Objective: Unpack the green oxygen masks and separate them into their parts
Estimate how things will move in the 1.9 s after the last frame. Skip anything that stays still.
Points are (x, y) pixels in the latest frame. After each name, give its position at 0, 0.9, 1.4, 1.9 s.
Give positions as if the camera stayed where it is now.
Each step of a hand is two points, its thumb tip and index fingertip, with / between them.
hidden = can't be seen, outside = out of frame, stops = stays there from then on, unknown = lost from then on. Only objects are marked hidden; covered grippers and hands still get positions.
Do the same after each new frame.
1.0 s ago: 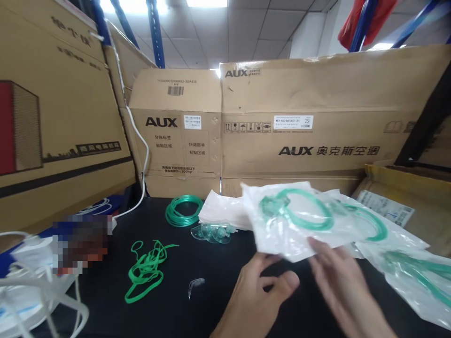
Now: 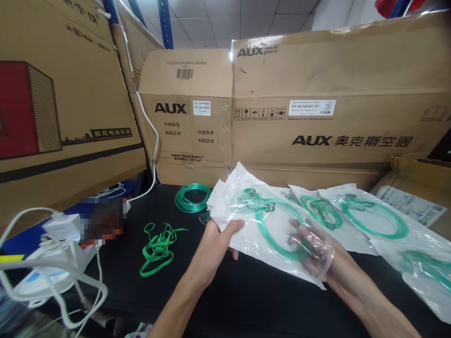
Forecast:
white and clear plastic pouch: (269, 225) (245, 188) (250, 200) (257, 204)
clear green oxygen mask: (252, 204) hidden hidden (269, 284)
coiled green tubing: (285, 228) hidden hidden (308, 272)
left hand: (245, 217)/(245, 221) (219, 175)/(214, 175) (239, 204)/(236, 200) (262, 195)/(250, 190)

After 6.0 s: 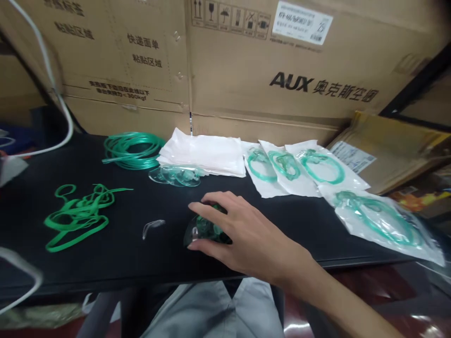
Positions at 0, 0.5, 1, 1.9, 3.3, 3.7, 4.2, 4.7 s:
clear green oxygen mask: (202, 230) (210, 223) (258, 181) (245, 201) (248, 206) (260, 205) (263, 201) (266, 197)
green elastic strap: (211, 222) (221, 215) (251, 193) (243, 228) (246, 250) (250, 246) (231, 232) (73, 221)
metal nose clip: (195, 233) (205, 226) hidden hidden hidden hidden hidden hidden
right hand: (193, 246)/(190, 212) (213, 235)/(202, 214) (254, 177)/(242, 180) (236, 208)/(236, 206) (239, 213)/(230, 200) (255, 205)/(249, 195) unknown

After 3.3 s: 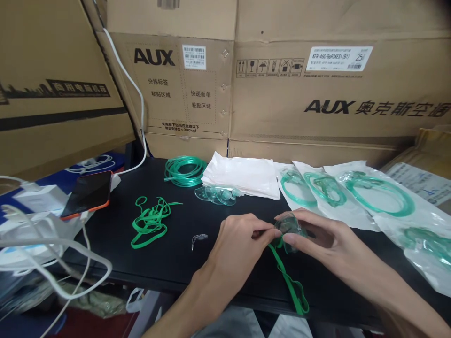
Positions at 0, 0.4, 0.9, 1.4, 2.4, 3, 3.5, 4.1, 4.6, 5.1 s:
clear green oxygen mask: (290, 231) (302, 231) (305, 227) (308, 223) (276, 225) (274, 228) (272, 226) (277, 234) (275, 238) (277, 230)
green elastic strap: (289, 277) (293, 274) (278, 254) (151, 223) (156, 220) stops
metal nose clip: hidden hidden hidden hidden (266, 224) (268, 224) (265, 216) (273, 225) (269, 235) (262, 227)
left hand: (277, 233)/(282, 236) (274, 238)/(278, 247) (271, 240)/(272, 247) (140, 199)/(139, 203) (267, 220)/(276, 220) (265, 222)/(265, 218) (267, 222)/(269, 228) (275, 228)/(275, 223) (275, 250)/(276, 230) (268, 237)/(271, 221)
right hand: (282, 237)/(271, 222) (298, 230)/(289, 219) unknown

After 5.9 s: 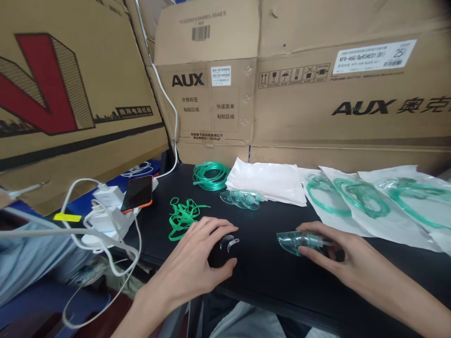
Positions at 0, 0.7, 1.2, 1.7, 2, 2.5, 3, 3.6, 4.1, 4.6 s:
clear green oxygen mask: (297, 242) (289, 212) (254, 196) (251, 199) (256, 197) (246, 196) (246, 196) hidden hidden hidden
metal nose clip: (232, 243) (227, 235) (224, 236) (224, 236) (224, 236) hidden hidden hidden hidden hidden
white and clear plastic pouch: (366, 205) (366, 205) (366, 205) (366, 205) (366, 205) (366, 205) (379, 196) (318, 150) (311, 153) (320, 147)
clear green oxygen mask: (365, 197) (365, 197) (365, 197) (365, 197) (365, 197) (365, 197) (375, 191) (317, 143) (310, 144) (323, 137)
coiled green tubing: (361, 199) (361, 199) (361, 199) (361, 199) (361, 199) (361, 199) (372, 192) (312, 143) (305, 144) (319, 143)
left hand: (230, 256)/(238, 232) (224, 232)/(225, 229) (247, 185)/(252, 184) (253, 195)/(253, 191) (255, 193)/(254, 188) (346, 181)/(331, 199) (366, 173)/(355, 176) (294, 146)/(292, 160) (291, 155)/(288, 167) (312, 166)/(309, 172)
right hand: (299, 246)/(296, 233) (288, 217)/(288, 209) (264, 197)/(260, 191) (262, 205)/(252, 194) (275, 201)/(266, 187) (391, 236)/(387, 251) (422, 236)/(409, 245) (348, 190)/(348, 174) (347, 188)/(370, 195) (347, 186)/(344, 171)

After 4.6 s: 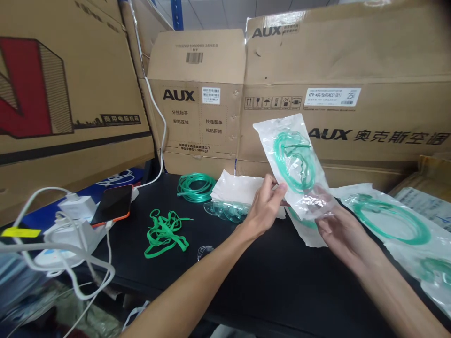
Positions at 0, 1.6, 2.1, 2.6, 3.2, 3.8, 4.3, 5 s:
white and clear plastic pouch: (295, 166) (256, 194) (257, 194) (257, 195) (250, 193) stops
clear green oxygen mask: (297, 158) (335, 171) (305, 221) (268, 259) (265, 252) (268, 253) (247, 238) (254, 244)
coiled green tubing: (294, 162) (357, 186) (329, 246) (288, 286) (288, 303) (288, 298) (285, 283) (285, 274)
green elastic strap: (299, 161) (361, 191) (340, 250) (293, 280) (286, 288) (284, 287) (264, 268) (274, 276)
left hand: (287, 183)/(286, 188) (252, 191)/(250, 186) (260, 190)/(256, 185) (271, 191)/(264, 184) (292, 258)/(283, 254) (276, 261)/(275, 256) (263, 248)/(263, 242) (265, 236)/(269, 240)
right hand: (317, 201)/(315, 188) (380, 194)/(382, 199) (361, 237)/(354, 240) (309, 254)/(306, 241) (279, 250)/(276, 256) (281, 250)/(287, 270) (281, 242)/(292, 265) (298, 254)/(304, 257)

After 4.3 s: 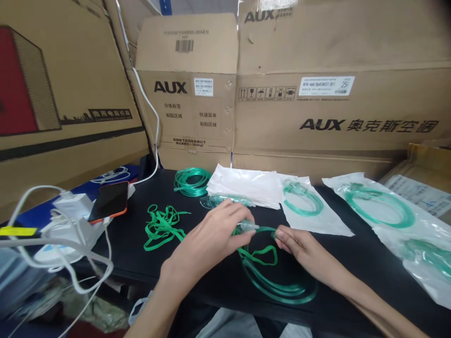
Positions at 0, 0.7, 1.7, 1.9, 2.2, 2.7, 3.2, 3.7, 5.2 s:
clear green oxygen mask: (243, 228) (250, 234) (246, 236) (245, 236) (244, 237) (244, 237) (244, 237) (244, 237) (265, 229)
coiled green tubing: (279, 269) (280, 261) (328, 234) (324, 226) (263, 183) (191, 177) (192, 179) stops
green elastic strap: (259, 255) (268, 262) (277, 265) (277, 265) (277, 265) (277, 265) (277, 265) (277, 265) (261, 268)
left hand: (258, 237)/(258, 231) (260, 226)/(264, 229) (319, 226)/(303, 228) (309, 210)/(298, 217) (244, 167)/(243, 177) (180, 166)/(175, 162) (204, 188)/(201, 183) (203, 187)/(202, 178) (259, 221)/(273, 209)
right hand: (275, 231)/(285, 251) (292, 241)/(297, 244) (340, 217)/(340, 210) (336, 209)/(336, 223) (274, 175)/(277, 181) (203, 158)/(205, 158) (288, 186)/(277, 190) (280, 239)/(271, 232) (273, 231)/(260, 217)

